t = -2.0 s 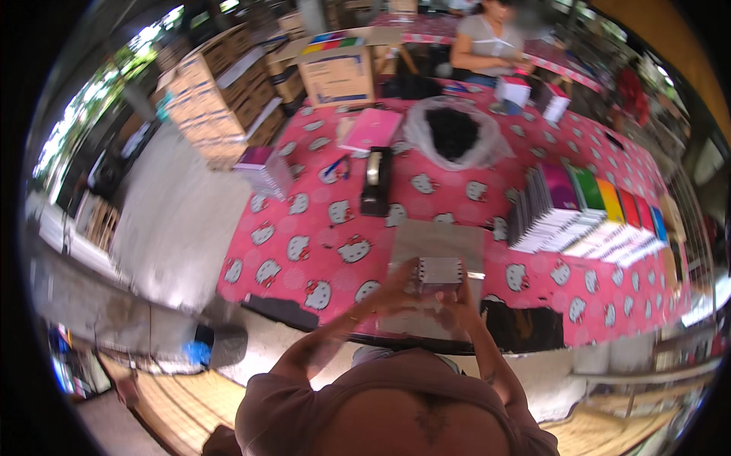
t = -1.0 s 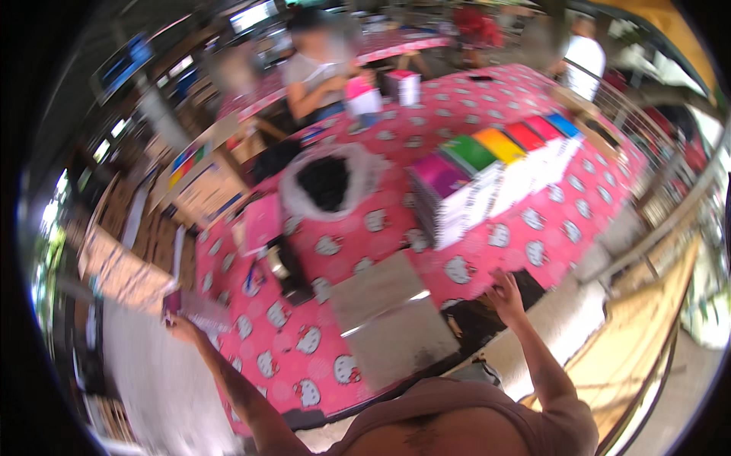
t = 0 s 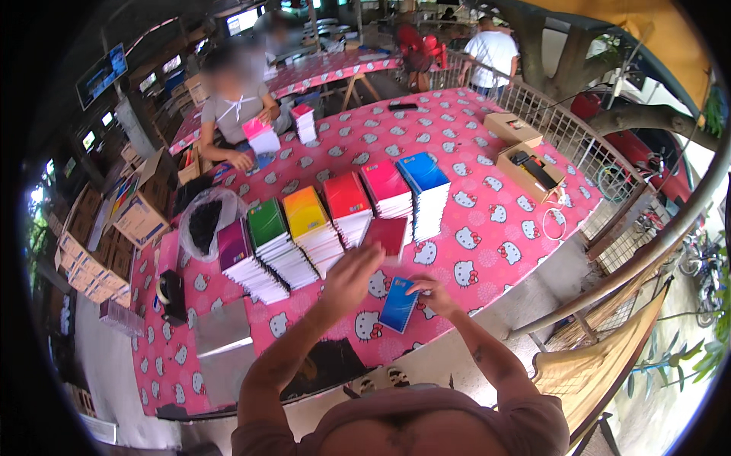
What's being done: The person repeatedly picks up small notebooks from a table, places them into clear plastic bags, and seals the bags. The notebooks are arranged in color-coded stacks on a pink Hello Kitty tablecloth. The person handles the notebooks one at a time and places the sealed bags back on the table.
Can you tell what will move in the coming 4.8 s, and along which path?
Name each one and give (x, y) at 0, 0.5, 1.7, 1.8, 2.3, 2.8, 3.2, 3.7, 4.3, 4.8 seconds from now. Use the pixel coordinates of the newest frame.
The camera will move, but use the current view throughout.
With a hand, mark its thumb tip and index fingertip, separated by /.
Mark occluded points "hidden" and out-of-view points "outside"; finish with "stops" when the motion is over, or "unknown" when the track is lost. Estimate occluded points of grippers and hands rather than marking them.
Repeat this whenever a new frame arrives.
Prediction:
bundle of assorted spiral notebooks: hidden hidden hidden hidden hidden hidden hidden (373, 313) (350, 319) (326, 338)
pink spiral notebook: (384, 238) (382, 314) hidden hidden hidden hidden hidden hidden hidden hidden
red spiral notebook: (346, 195) (346, 194) (371, 316) (371, 316) (371, 316) hidden hidden hidden hidden hidden
yellow spiral notebook: (305, 211) (303, 207) (363, 303) (363, 303) (363, 303) hidden hidden hidden hidden hidden
green spiral notebook: (266, 222) (266, 222) (377, 312) (380, 313) (383, 311) hidden hidden hidden hidden hidden
green spiral notebook: hidden hidden (265, 234) (335, 278) (350, 327) (350, 327) (350, 327) (350, 327) hidden hidden
blue spiral notebook: (423, 172) (423, 172) (423, 172) (423, 172) (425, 170) (387, 316) (396, 315) (396, 315) hidden hidden
yellow spiral notebook: hidden hidden (306, 211) (306, 211) (307, 204) (366, 325) (375, 318) (375, 318) hidden hidden
red spiral notebook: hidden hidden (346, 196) (346, 196) (346, 196) (346, 196) (350, 198) (382, 310) hidden hidden
purple spiral notebook: (234, 244) (234, 244) (234, 244) (234, 244) (234, 244) (234, 244) (236, 242) (364, 316) (347, 325) (321, 346)
left hand: (367, 267)/(381, 251) (318, 238)/(311, 217) (289, 281)/(291, 261) (346, 319)/(349, 304) (324, 220)/(323, 198) (379, 281)/(362, 281) (267, 254)/(256, 230) (377, 353)/(376, 332) (335, 320)/(336, 315) (317, 341)/(312, 326)
right hand: (419, 295)/(410, 289) (355, 224)/(343, 205) (391, 306)/(394, 285) (393, 300)/(399, 280) (435, 196)/(430, 178) (392, 292)/(387, 273) (371, 221)/(361, 206) (401, 325)/(404, 307) (354, 312)/(357, 296) (337, 335)/(337, 319)

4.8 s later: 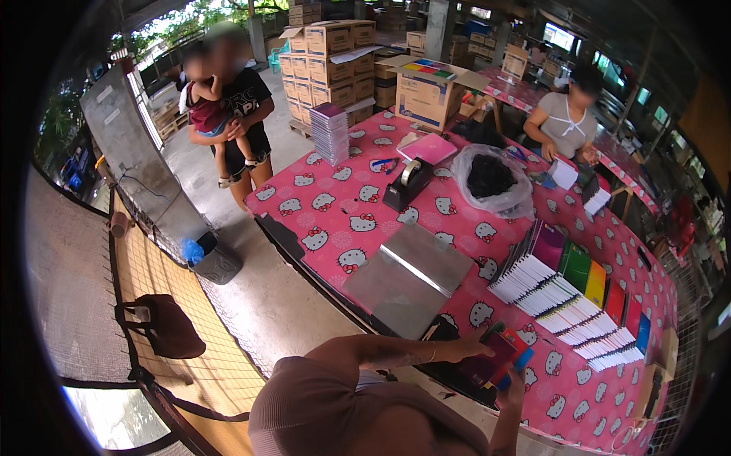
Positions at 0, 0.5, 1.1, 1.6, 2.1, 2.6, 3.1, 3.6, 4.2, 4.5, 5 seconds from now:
bundle of assorted spiral notebooks: (498, 357) (492, 362) (492, 366) (507, 370) (511, 358) (514, 356) (507, 363) (485, 339) (419, 274) stops
purple spiral notebook: (491, 358) (494, 360) (492, 372) (518, 377) hidden hidden hidden hidden hidden hidden hidden
left hand: (495, 353)/(498, 338) (498, 344)/(497, 339) (485, 362)/(484, 331) (473, 375)/(506, 363) (488, 372)/(503, 331) (491, 373)/(507, 336) (491, 375)/(506, 341) (479, 342)/(473, 313) (419, 257)/(396, 265) (410, 252)/(396, 264) (369, 298)/(369, 289)
right hand: (510, 365)/(516, 354) (504, 366)/(503, 358) (484, 375)/(512, 360) (510, 359)/(496, 360) (498, 374)/(526, 348) (494, 369)/(537, 345) (482, 375)/(511, 353) (479, 352)/(506, 331) (441, 303)/(457, 281) (437, 286)/(437, 283) (410, 328)/(411, 321)

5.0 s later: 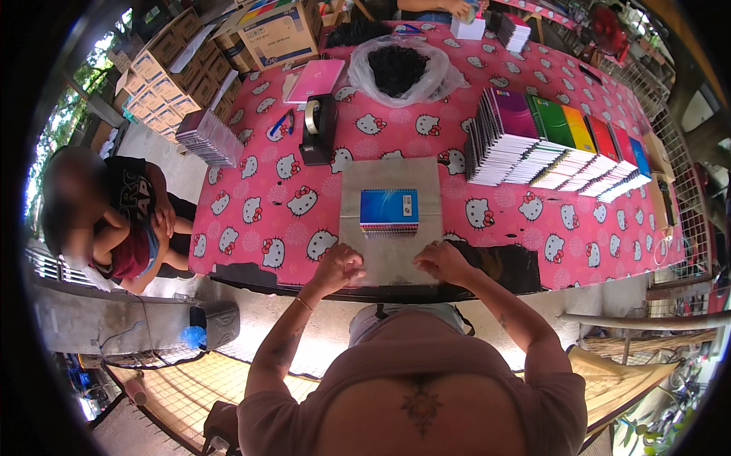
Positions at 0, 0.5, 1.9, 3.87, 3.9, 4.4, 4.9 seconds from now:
clear plastic wrapping sheet: (389, 222) (391, 220) (396, 203) (386, 210) (386, 213) (384, 210) (389, 208)
left hand: (364, 268)/(357, 260) (353, 251)/(355, 248) (394, 187)/(396, 177) (320, 177)/(316, 170) (309, 164)/(305, 159) (296, 162)/(292, 162) (388, 212)/(370, 218)
right hand: (422, 268)/(418, 262) (422, 247)/(419, 240) (383, 243)/(378, 220) (402, 238)/(401, 218) stops

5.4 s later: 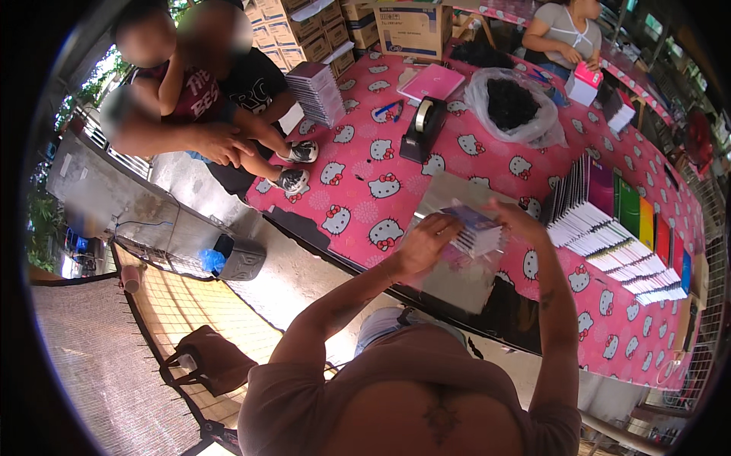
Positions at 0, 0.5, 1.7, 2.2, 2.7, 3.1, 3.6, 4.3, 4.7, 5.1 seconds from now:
bundle of assorted spiral notebooks: (471, 229) (468, 227) (463, 229) (462, 228) (459, 235) (452, 227) (459, 232) stops
clear plastic wrapping sheet: (471, 229) (468, 227) (464, 226) (463, 226) (460, 233) (453, 224) (459, 229) stops
left hand: (454, 240)/(461, 226) (407, 138)/(403, 137) (458, 209)/(467, 207) (462, 211)/(471, 209) (463, 217)/(476, 214) (447, 219)/(453, 199) (468, 209)/(474, 199) (459, 224)/(467, 210) (462, 209)/(464, 196) (409, 138)/(409, 139)
right hand: (493, 201)/(486, 209) (476, 239)/(479, 227) (470, 256)/(482, 225) (478, 226)/(478, 214) (468, 228)/(471, 210) (467, 214)/(466, 200) (476, 210)/(476, 196) (469, 231)/(474, 222) (471, 223)/(477, 213) (471, 222)/(478, 214)

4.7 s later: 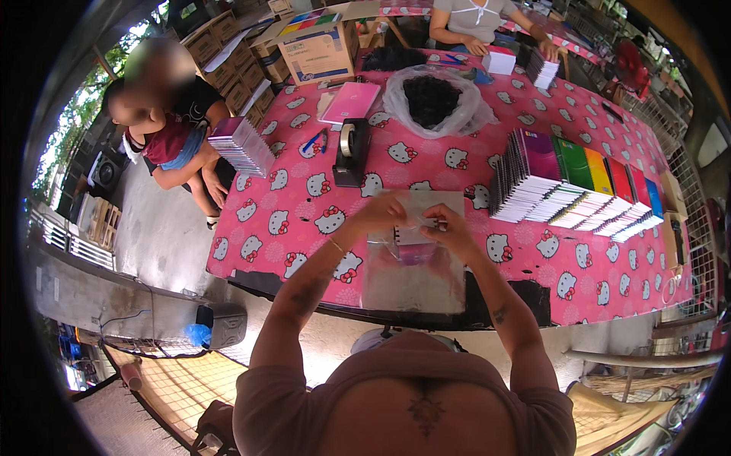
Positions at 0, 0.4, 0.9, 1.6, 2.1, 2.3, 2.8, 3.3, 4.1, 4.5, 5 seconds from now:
bundle of assorted spiral notebooks: (415, 239) (415, 242) (415, 242) (415, 239) (447, 245) (442, 256) (438, 262) (441, 250) stops
clear plastic wrapping sheet: (415, 237) (415, 242) (415, 242) (415, 239) (447, 242) (442, 254) (438, 258) (442, 248) stops
left hand: (409, 219)/(408, 206) (340, 165)/(340, 165) (416, 226)/(411, 216) (420, 246)/(413, 211) (364, 182)/(348, 168) (344, 160)/(344, 162) (376, 211)/(381, 202) (416, 238)/(422, 234) (437, 220)/(430, 185) (429, 248)/(438, 232) (431, 243)/(434, 235)
right hand: (422, 231)/(425, 218) (422, 230)/(426, 219) (421, 228)/(427, 213) (436, 251)/(426, 248) (439, 262)/(452, 228) (446, 264)/(469, 221) (427, 262)/(433, 245) (457, 231)/(457, 223) (451, 247)/(452, 226) (444, 257)/(445, 232) (445, 245)/(451, 226)

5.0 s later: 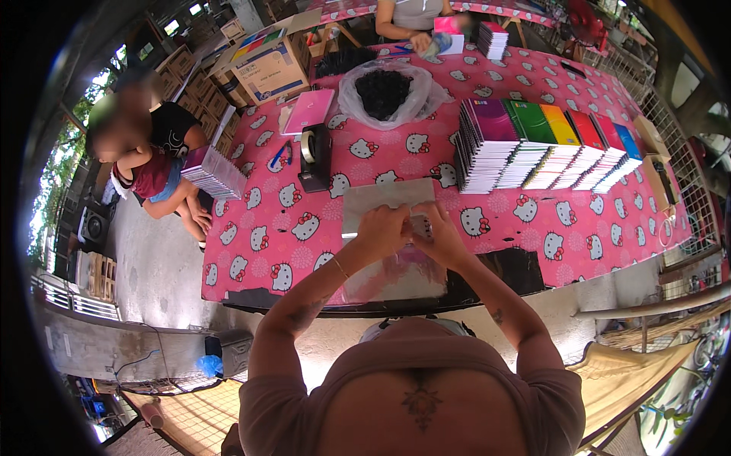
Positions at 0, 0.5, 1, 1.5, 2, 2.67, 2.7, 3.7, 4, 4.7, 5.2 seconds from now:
bundle of assorted spiral notebooks: (413, 236) (406, 233) (409, 232) (405, 232) (405, 233) (405, 236) (406, 233) (184, 147) (190, 153) (235, 118) (235, 118)
clear plastic wrapping sheet: (413, 236) (406, 233) (409, 232) (405, 232) (405, 233) (405, 236) (406, 233) (184, 147) (190, 153) (235, 118) (235, 118)
left hand: (404, 228)/(404, 220) (310, 165)/(304, 165) (299, 177)/(299, 178) (307, 188)/(309, 190) (378, 194)/(376, 189) (402, 212)/(399, 210) (400, 210)/(397, 206) (183, 146)/(191, 160) (184, 154)/(194, 171) (576, 177)/(582, 159) (608, 150)/(611, 144)
right hand: (417, 227)/(419, 208) (413, 226)/(418, 214) (419, 226)/(412, 211) (415, 225)/(412, 208) (415, 225)/(419, 205) (417, 221)/(420, 204) (418, 220)/(420, 204) (448, 242)/(452, 228) (478, 260)/(481, 252) (623, 181)/(637, 160) (633, 166)/(635, 158)

